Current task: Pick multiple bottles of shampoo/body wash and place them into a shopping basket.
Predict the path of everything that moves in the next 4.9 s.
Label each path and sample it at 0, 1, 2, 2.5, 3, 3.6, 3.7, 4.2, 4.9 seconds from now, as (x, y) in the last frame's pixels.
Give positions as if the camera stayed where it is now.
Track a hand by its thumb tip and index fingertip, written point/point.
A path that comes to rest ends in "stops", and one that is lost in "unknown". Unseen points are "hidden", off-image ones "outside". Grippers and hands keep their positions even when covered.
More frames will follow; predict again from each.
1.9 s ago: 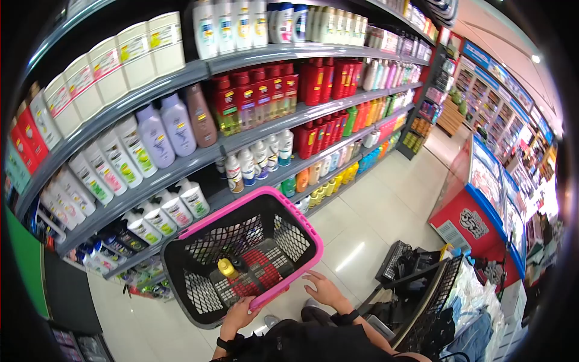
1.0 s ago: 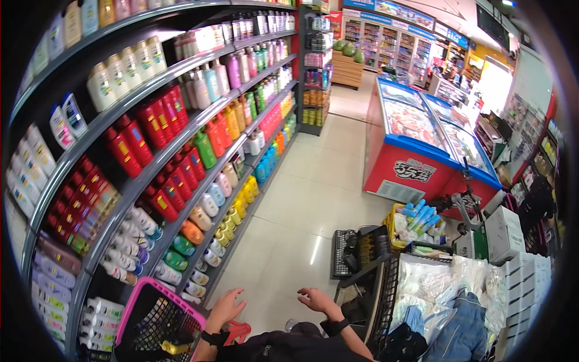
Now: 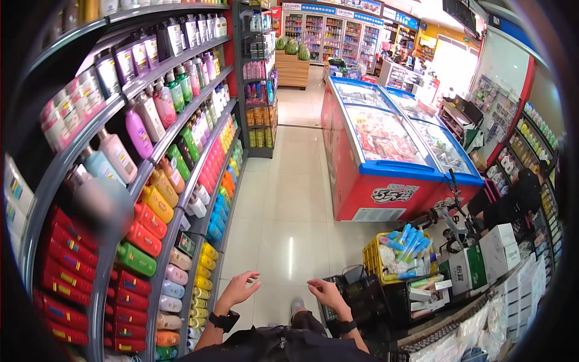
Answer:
left hand: (260, 284)/(258, 274) (253, 136)/(251, 134) (252, 81)/(250, 82) (243, 70)/(241, 70) (230, 58)/(227, 56) (228, 51)/(225, 47) (228, 50)/(224, 46) (227, 48)/(220, 44) (232, 51)/(225, 47)
right hand: (310, 287)/(309, 283) (285, 128)/(285, 130) (269, 77)/(267, 78) (254, 66)/(252, 67) (230, 51)/(227, 50) (218, 47)/(217, 42) (219, 47)/(217, 42) (225, 46)/(221, 43) (233, 48)/(229, 42)

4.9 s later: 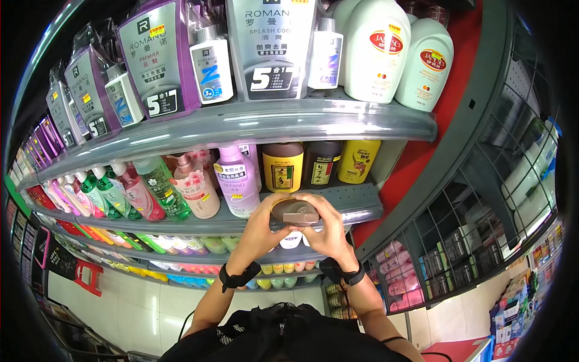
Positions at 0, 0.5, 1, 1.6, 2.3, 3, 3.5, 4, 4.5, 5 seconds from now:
brown pump bottle with yellow label: (295, 212) (298, 258) (292, 279) (237, 310) (140, 328) (81, 298) (66, 285) (52, 278) (40, 277) (35, 279)
left hand: (294, 229)/(286, 196) (294, 278)/(300, 242) (302, 304)/(298, 282) (237, 340)/(234, 325) (126, 349)/(123, 336) (69, 297)/(69, 295) (53, 280)/(55, 280) (40, 275)/(42, 274) (31, 269)/(33, 271) unknown
right hand: (298, 227)/(301, 197) (312, 270)/(316, 243) (306, 295)/(302, 263) (224, 328)/(213, 300) (105, 334)/(102, 323) (56, 291)/(55, 287) (45, 276)/(45, 273) (34, 271)/(36, 269) unknown

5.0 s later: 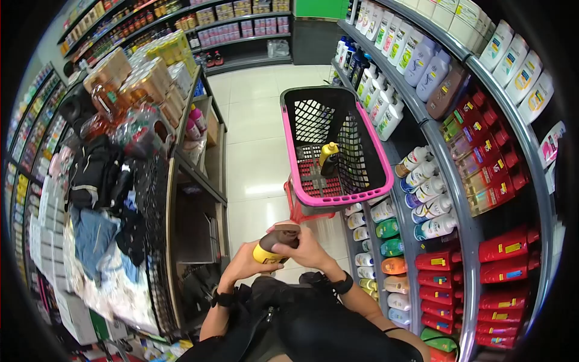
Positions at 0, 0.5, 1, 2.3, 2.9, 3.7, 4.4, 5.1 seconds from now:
brown pump bottle with yellow label: (274, 247) (248, 166) (260, 119) (335, 128) (335, 153) (333, 156) (326, 157) (326, 157)
left hand: (284, 267)/(279, 250) (240, 172)/(245, 159) (254, 111)/(263, 106) (324, 106)/(334, 112) (337, 137)/(334, 134) (332, 144)/(329, 140) (333, 103)/(337, 107) (300, 73)/(309, 78)
right hand: (276, 248)/(274, 231) (252, 137)/(254, 136) (267, 92)/(271, 90) (340, 110)/(346, 120) (338, 141)/(342, 148) (335, 142)/(342, 152) (340, 118)/(343, 123) (317, 117)/(320, 119)

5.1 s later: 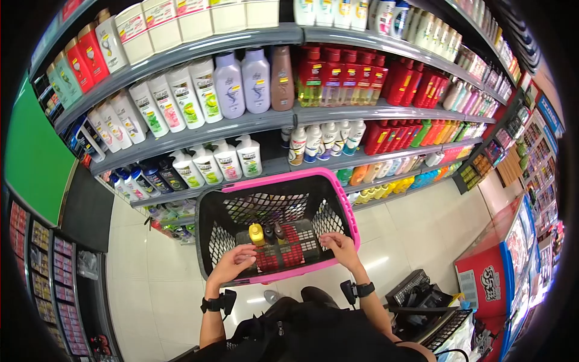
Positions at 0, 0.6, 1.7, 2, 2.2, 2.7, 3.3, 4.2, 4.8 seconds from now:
left hand: (254, 260)/(255, 248) (363, 276)/(358, 259) (459, 205)/(456, 203) (461, 196)/(459, 196) (465, 191)/(462, 191) (486, 177)/(483, 178) (497, 162)/(496, 163) (502, 151)/(500, 151) (498, 133)/(497, 131)
right hand: (326, 239)/(323, 236) (401, 272)/(397, 270) (469, 220)/(466, 220) (469, 214)/(467, 214) (472, 205)/(470, 205) (491, 187)/(489, 187) (502, 172)/(500, 173) (507, 161)/(506, 161) (502, 138)/(501, 137)

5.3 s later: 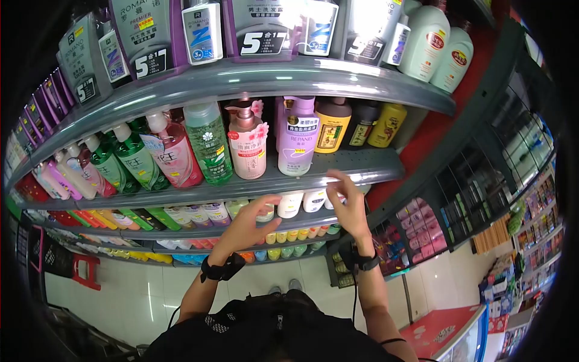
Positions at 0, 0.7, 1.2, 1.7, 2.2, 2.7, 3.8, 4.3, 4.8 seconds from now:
lavender pump bottle: (298, 139) (298, 141) (309, 157) (313, 189) (293, 238) (187, 322) (74, 305) (59, 289) (40, 275)
left hand: (280, 220)/(280, 194) (313, 170)/(289, 143) (321, 176)/(305, 151) (333, 192)/(315, 155) (289, 251)/(269, 219) (196, 349)/(165, 326) (72, 312)/(70, 307) (54, 292)/(55, 289) unknown
right hand: (328, 184)/(333, 165) (306, 151)/(329, 116) (330, 172)/(336, 136) (339, 195)/(342, 166) (312, 258)/(306, 223) (183, 361)/(152, 338) (58, 309)/(52, 301) (43, 289)/(41, 282) unknown

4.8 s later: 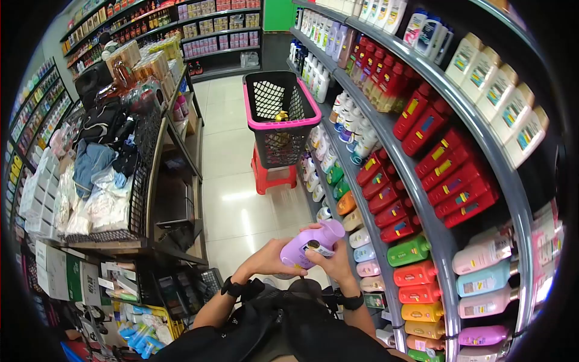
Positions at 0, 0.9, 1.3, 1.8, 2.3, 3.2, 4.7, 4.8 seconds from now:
lavender pump bottle: (308, 247) (256, 101) (254, 83) (246, 65) (267, 68) (281, 101) (288, 112) (287, 112)
left hand: (305, 275)/(303, 251) (253, 112)/(251, 110) (248, 89)/(251, 91) (236, 69)/(245, 71) (259, 70)/(272, 71) (275, 99)/(279, 102) (284, 105)/(286, 104) (283, 105)/(286, 103)
right hand: (305, 254)/(311, 227) (262, 95)/(258, 92) (258, 77)/(259, 76) (246, 61)/(252, 60) (268, 62)/(275, 65) (282, 96)/(284, 100) (283, 109)/(295, 115) (282, 109)/(294, 114)

